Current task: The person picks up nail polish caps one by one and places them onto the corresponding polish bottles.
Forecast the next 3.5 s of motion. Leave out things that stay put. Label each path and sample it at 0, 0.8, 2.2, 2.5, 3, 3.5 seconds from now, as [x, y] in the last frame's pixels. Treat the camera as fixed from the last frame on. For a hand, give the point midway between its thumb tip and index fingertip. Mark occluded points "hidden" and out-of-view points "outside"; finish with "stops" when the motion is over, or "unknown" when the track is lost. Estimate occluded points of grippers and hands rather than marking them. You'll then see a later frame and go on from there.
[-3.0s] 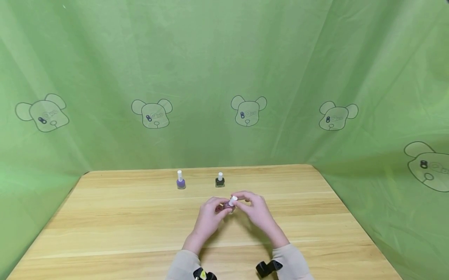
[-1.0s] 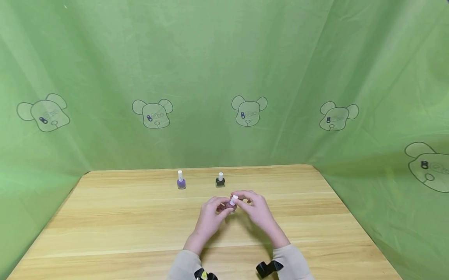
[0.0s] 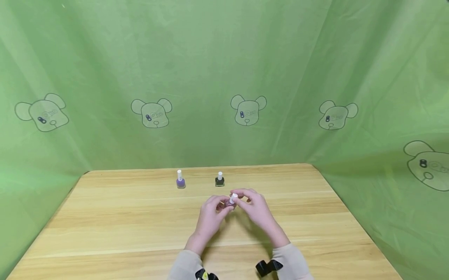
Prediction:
mauve nail polish bottle: [230, 205] [232, 199] [252, 182] stops
white nail polish cap: [234, 198] [236, 192] [254, 178] stops
left hand: [242, 202] [246, 197] [264, 181] stops
right hand: [243, 195] [259, 184] [313, 181] [318, 186] [321, 191] [321, 191]

